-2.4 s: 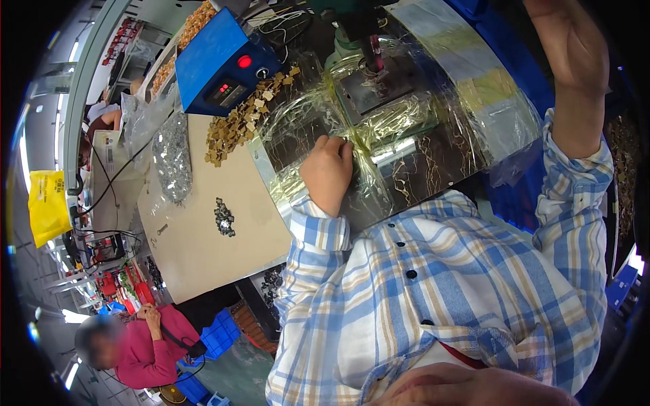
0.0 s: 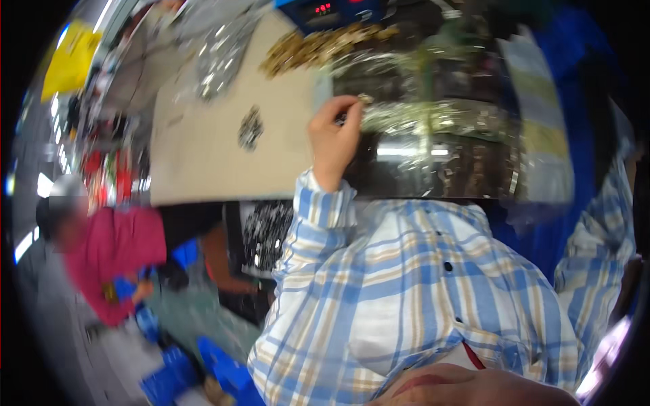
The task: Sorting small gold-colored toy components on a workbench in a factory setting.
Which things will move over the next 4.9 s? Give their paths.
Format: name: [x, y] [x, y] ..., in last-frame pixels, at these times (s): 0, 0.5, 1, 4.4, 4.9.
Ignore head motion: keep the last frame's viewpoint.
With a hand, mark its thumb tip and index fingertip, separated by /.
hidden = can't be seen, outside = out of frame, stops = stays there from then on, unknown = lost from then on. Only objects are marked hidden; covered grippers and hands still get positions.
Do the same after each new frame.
left hand: [357, 105]/[355, 102] [242, 227]/[242, 226] [398, 128]/[400, 116] [432, 76]/[432, 75] [237, 151]/[236, 155]

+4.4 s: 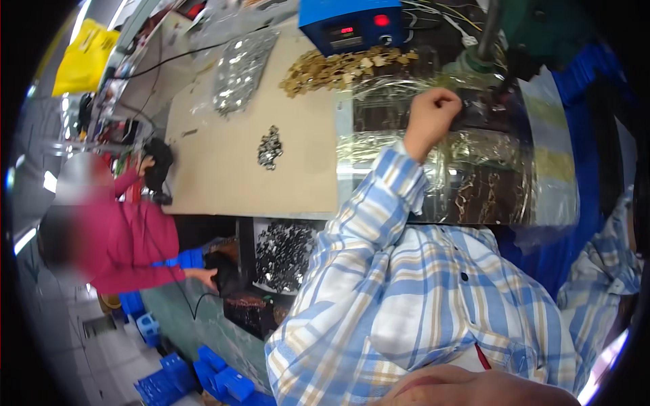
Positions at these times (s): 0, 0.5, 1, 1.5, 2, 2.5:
bunch of small silver metal pieces: [269, 148] [269, 148] [312, 128] [416, 119] stops
left hand: [461, 102]/[460, 101] [261, 154]/[259, 159] [303, 113]/[304, 113] [393, 97]/[388, 94] [355, 96]/[347, 95] [347, 101]/[352, 95]

